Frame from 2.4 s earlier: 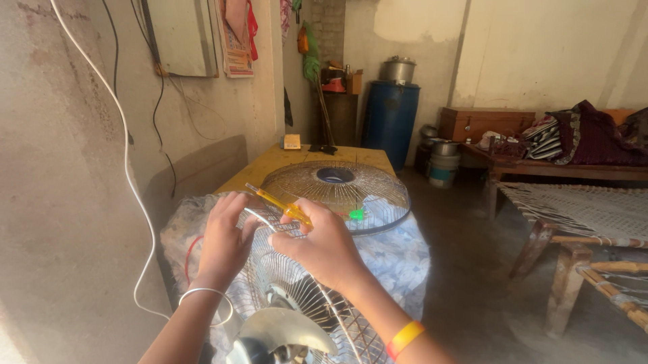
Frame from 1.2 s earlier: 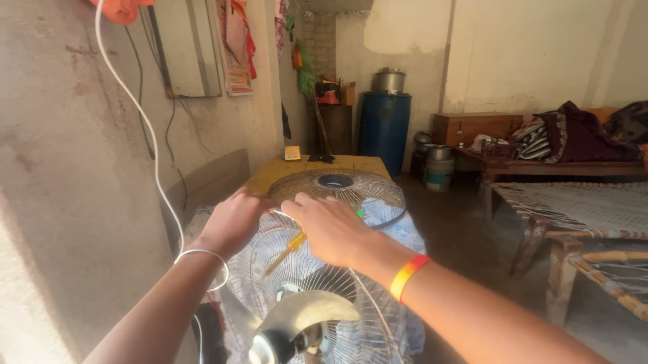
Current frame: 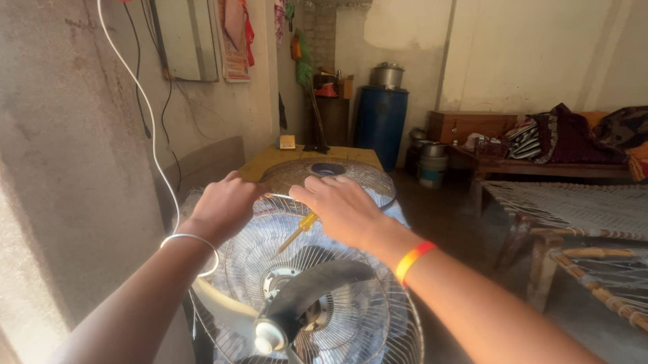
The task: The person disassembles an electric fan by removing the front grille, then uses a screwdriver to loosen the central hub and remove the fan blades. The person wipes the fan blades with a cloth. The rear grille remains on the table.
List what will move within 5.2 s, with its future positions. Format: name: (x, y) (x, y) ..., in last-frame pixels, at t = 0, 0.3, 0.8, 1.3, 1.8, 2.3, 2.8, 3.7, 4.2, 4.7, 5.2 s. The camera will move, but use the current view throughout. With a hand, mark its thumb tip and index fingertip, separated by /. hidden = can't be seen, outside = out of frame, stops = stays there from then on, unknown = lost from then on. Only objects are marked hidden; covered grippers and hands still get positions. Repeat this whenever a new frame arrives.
yellow screwdriver: (300, 230) (296, 227) (297, 222) (300, 220) (303, 217) (307, 222) (308, 211) (302, 211) stops
pedestal fan with white rear grille: (302, 295) (298, 296) (294, 278) (293, 277) (293, 283) (286, 295) (287, 288) (283, 282) (287, 280) stops
left hand: (242, 196)/(268, 189) (246, 197)/(265, 197) (272, 212)/(268, 197) (264, 206)/(267, 202) (261, 205)/(266, 202) (249, 208)/(253, 205) (250, 201)/(247, 203) (339, 339)/(331, 339) (338, 328)/(323, 327) (267, 268)/(291, 279) (253, 272)/(277, 282)
right hand: (329, 212)/(298, 195) (328, 218)/(299, 195) (331, 223)/(308, 204) (327, 222)/(306, 202) (326, 219)/(305, 202) (319, 216)/(294, 200) (322, 209)/(295, 195) (313, 205)/(290, 193) (313, 207)/(290, 195) (298, 212)/(291, 195) (294, 210)/(292, 199)

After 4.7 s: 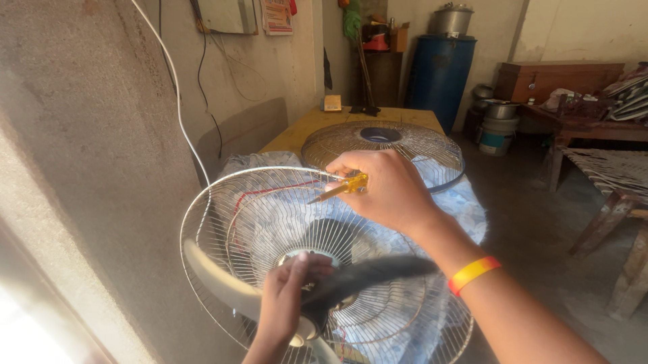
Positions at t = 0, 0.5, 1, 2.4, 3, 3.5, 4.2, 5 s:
yellow screwdriver: (343, 187) (345, 188) (342, 186) (331, 190) (338, 180) (352, 178) (353, 179) (340, 146)
pedestal fan with white rear grille: (322, 269) (327, 270) (322, 268) (327, 258) (352, 261) (346, 268) (310, 275) (306, 263)
three-blade fan propeller: (304, 315) (306, 315) (305, 307) (292, 301) (300, 299) (305, 303) (306, 303) (295, 300)
left hand: (302, 252)/(328, 264) (287, 254)/(314, 265) (324, 301)/(333, 281) (319, 290)/(301, 264) (321, 288)/(313, 265) (325, 288)/(321, 263) (317, 291)/(317, 281) (302, 258)/(308, 257)
right hand: (339, 190)/(332, 170) (335, 188)/(333, 174) (336, 187)/(330, 171) (324, 182)/(330, 174) (339, 173)/(344, 171) (346, 175)/(341, 169) (329, 182)/(332, 181) (335, 168)/(341, 174)

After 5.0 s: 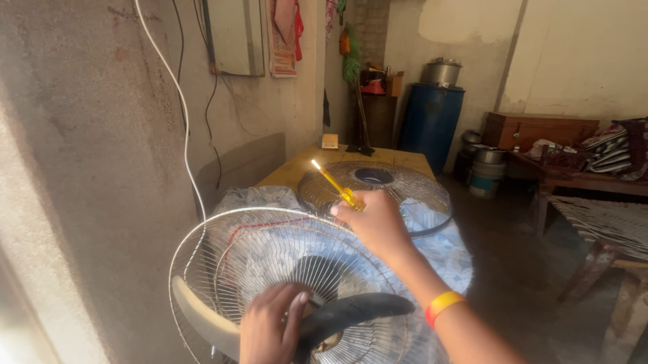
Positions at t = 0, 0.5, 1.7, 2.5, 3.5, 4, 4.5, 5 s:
yellow screwdriver: (339, 188) (344, 188) (367, 185) (369, 181) (250, 221) (267, 248) (267, 241) (269, 241)
pedestal fan with white rear grille: (304, 298) (304, 298) (304, 298) (304, 298) (297, 315) (301, 311) (304, 313) (307, 312)
left hand: (300, 293)/(305, 291) (334, 202)/(335, 202) (362, 180)/(368, 184) (374, 180)/(357, 179) (268, 246)/(271, 237) (272, 292)/(271, 287) (276, 295)/(282, 294) (258, 299)/(260, 294)
right hand: (334, 208)/(339, 213) (338, 209)/(338, 212) (349, 199)/(347, 186) (360, 198)/(360, 184) (280, 224)/(271, 211) (297, 242)/(279, 231) stops

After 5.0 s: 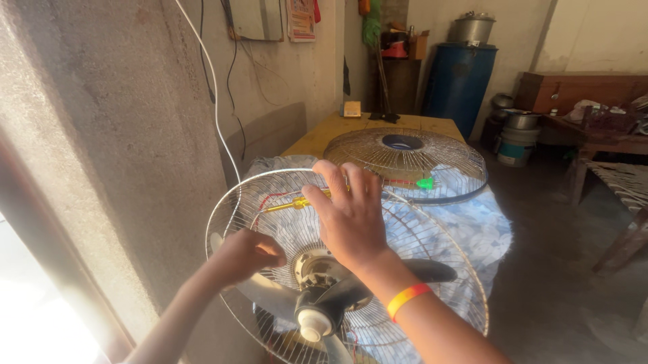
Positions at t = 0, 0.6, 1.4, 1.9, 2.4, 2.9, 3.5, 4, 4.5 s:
yellow screwdriver: (295, 204) (294, 202) (294, 203) (292, 203) (291, 203) (297, 204) (294, 201) (291, 214) (240, 237)
pedestal fan with white rear grille: (332, 273) (332, 274) (331, 277) (331, 275) (328, 275) (329, 279) (325, 280) (323, 284) (344, 286)
left hand: (282, 261)/(284, 257) (281, 254)/(286, 250) (305, 251)/(304, 257) (292, 262)/(301, 254) (292, 260)/(301, 255) (293, 244)/(293, 243) (291, 224)/(286, 217) (294, 229)/(283, 218) (257, 256)/(244, 239)
right hand: (324, 203)/(309, 192) (322, 205)/(311, 193) (322, 204)/(313, 194) (316, 203)/(309, 193) (316, 206)/(307, 193) (324, 207)/(313, 195) (319, 203)/(309, 194) (303, 228)/(295, 213) (256, 246)/(254, 233)

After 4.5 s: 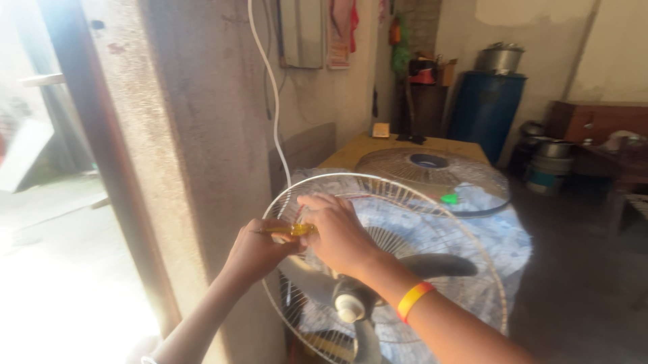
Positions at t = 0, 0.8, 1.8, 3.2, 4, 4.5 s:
yellow screwdriver: (290, 230) (280, 254) (315, 233) (385, 226) (376, 204) (390, 167)
left hand: (302, 247)/(291, 234) (258, 261)/(253, 262) (296, 260)/(295, 235) (372, 267)/(373, 256) (357, 246)/(350, 215) (396, 197)/(398, 169)
right hand: (303, 238)/(301, 228) (286, 262)/(285, 253) (320, 242)/(321, 236) (396, 235)/(392, 222) (394, 214)/(376, 189) (412, 188)/(397, 156)

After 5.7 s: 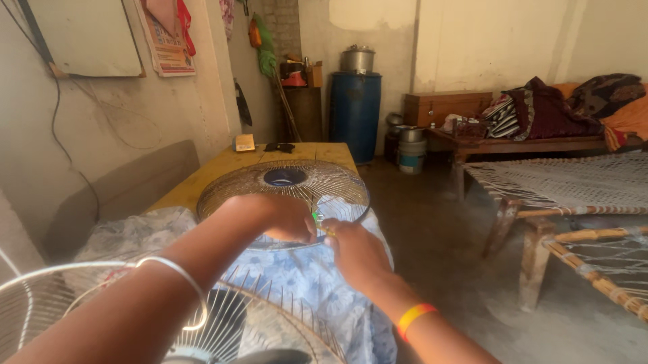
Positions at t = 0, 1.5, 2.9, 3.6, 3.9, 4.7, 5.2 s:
yellow screwdriver: (327, 231) (328, 257) (333, 253) stops
left hand: (302, 243)/(315, 243) (305, 263)/(307, 252) (309, 257)/(311, 245) (307, 256)/(309, 247) stops
right hand: (331, 240)/(325, 226) (328, 263)/(332, 250) (337, 260)/(331, 251) stops

